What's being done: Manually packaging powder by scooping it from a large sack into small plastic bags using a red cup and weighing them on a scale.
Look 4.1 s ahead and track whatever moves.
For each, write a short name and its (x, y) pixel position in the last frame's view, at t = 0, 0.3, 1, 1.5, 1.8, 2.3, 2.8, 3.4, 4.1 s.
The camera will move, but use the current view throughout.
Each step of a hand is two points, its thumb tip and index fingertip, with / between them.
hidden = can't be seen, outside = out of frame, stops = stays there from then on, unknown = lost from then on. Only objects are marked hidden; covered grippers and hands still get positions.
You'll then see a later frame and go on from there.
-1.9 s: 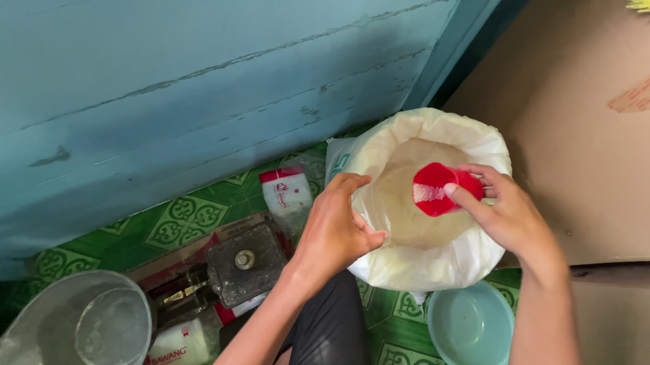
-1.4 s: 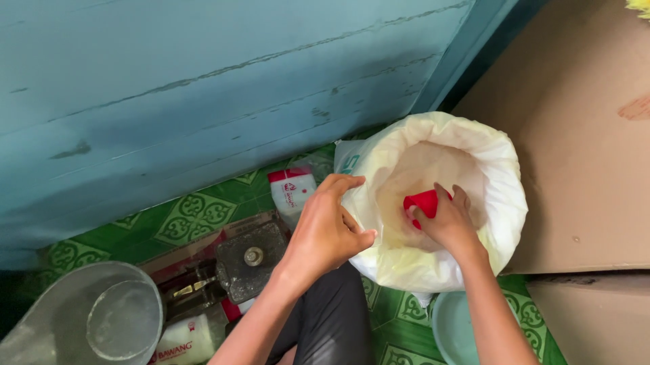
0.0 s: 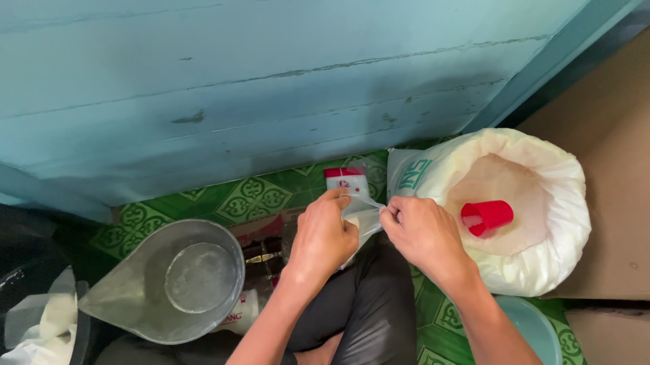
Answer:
red plastic cup: (486, 217) (486, 217) (486, 217) (486, 217) (486, 217) (476, 213) (484, 196) (462, 211) (513, 195)
small clear plastic bag of powder: (363, 218) (376, 214) (430, 209) (456, 208) stops
left hand: (344, 223)/(348, 203) (365, 225)/(362, 197) (425, 224)/(413, 188) (455, 223)/(442, 185) (460, 223)/(442, 188) (462, 226)/(442, 188) (456, 225)/(449, 192) (454, 227)/(442, 189) (461, 226)/(443, 187)
right hand: (389, 210)/(402, 232) (400, 211)/(413, 234) (449, 208)/(458, 228) (466, 206)/(475, 228) (469, 209)/(473, 226) (464, 218)/(487, 204) (469, 210)/(491, 183) (446, 219)/(466, 198) (521, 190)/(523, 182)

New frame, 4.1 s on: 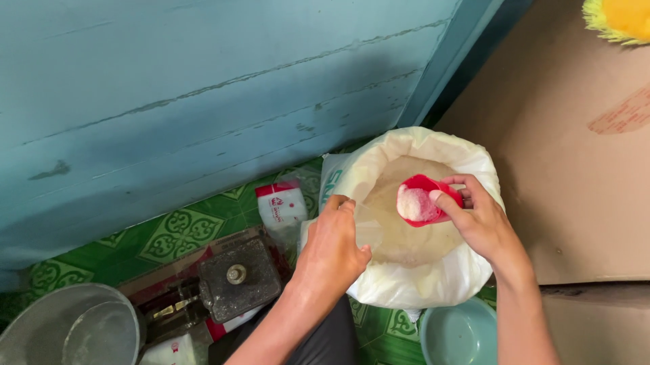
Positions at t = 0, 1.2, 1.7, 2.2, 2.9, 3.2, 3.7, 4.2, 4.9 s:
red plastic cup: (428, 201) (384, 208) (375, 205) (369, 205) (361, 206) (359, 206) (409, 204) (417, 219) (407, 238)
small clear plastic bag of powder: (367, 228) (359, 229) (354, 232) (349, 237) (343, 232) (341, 230) (337, 227) (308, 229) (132, 316)
left hand: (367, 249)/(350, 206) (366, 249)/(359, 217) (361, 243)/(360, 212) (368, 237)/(361, 207) (361, 240)/(359, 204) (359, 246)/(358, 204) (338, 254)/(325, 212) (312, 253)/(296, 207) (120, 353)/(118, 296)
right hand: (433, 195)/(440, 183) (363, 221)/(404, 187) (354, 217)/(395, 192) (349, 213)/(391, 189) (347, 211)/(385, 185) (342, 217)/(380, 184) (431, 204)/(426, 188) (409, 222)/(428, 202) (153, 319)/(205, 321)

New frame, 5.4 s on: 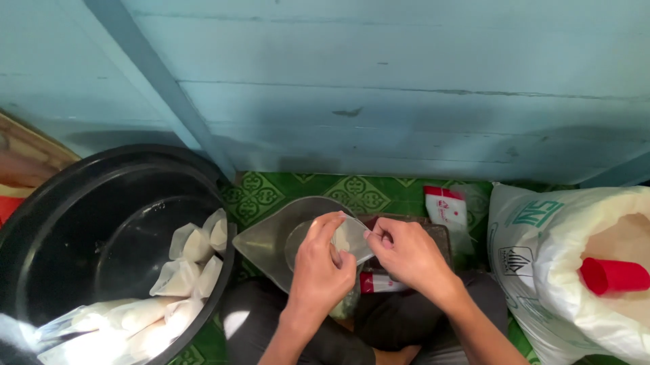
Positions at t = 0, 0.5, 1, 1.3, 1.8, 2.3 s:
small clear plastic bag of powder: (350, 240) (348, 246) (357, 242) (362, 237) stops
left hand: (342, 257)/(344, 224) (346, 264)/(344, 232) (344, 246)/(342, 215) (361, 245)/(349, 216) (357, 233)/(351, 205) (352, 224)/(358, 207)
right hand: (370, 238)/(382, 251) (367, 244)/(376, 255) (387, 240)/(399, 253) (370, 244)/(368, 214) (378, 226)/(379, 206) (383, 264)/(373, 249)

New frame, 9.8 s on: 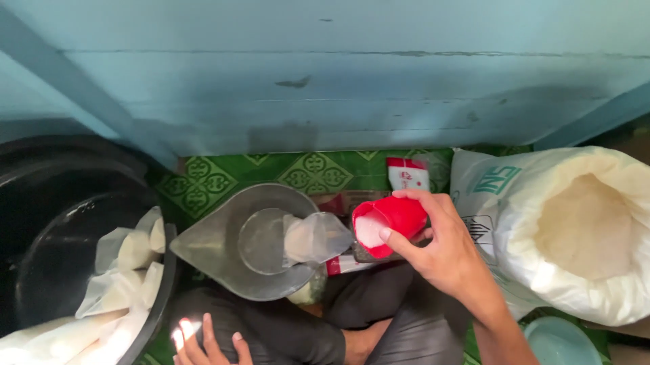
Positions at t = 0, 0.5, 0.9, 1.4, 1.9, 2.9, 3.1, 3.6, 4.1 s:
red plastic cup: (389, 224) (349, 226) (340, 224) (336, 225) (336, 225) (333, 225) (333, 225) (345, 226) (362, 222)
right hand: (388, 236)/(397, 196) (338, 246)/(354, 199) (324, 245)/(346, 201) (322, 249)/(342, 201) (321, 252)/(340, 202) (318, 251)/(336, 203) (318, 250)/(336, 203) (335, 243)/(353, 199) (356, 238)/(372, 194)

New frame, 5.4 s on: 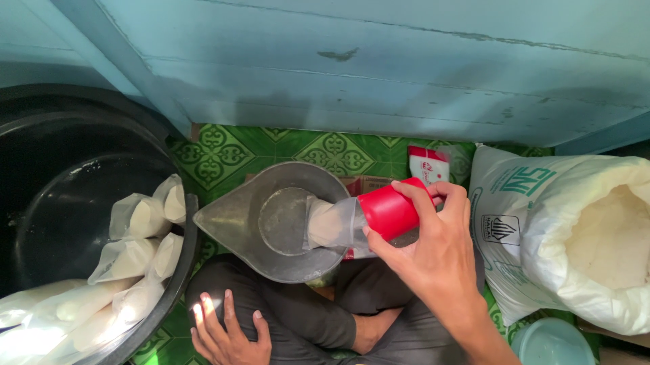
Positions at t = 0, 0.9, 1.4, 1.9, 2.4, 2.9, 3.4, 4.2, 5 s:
red plastic cup: (393, 209) (422, 206) (430, 208) (393, 210) (386, 212) (391, 208) (418, 211) (396, 211) (386, 212)
right hand: (372, 234)/(400, 187) (417, 222)/(436, 181) (425, 226)/(444, 184) (372, 235)/(398, 189) (367, 239)/(390, 189) (374, 235)/(399, 188) (418, 228)/(432, 188) (376, 240)/(403, 191) (367, 241)/(389, 192)

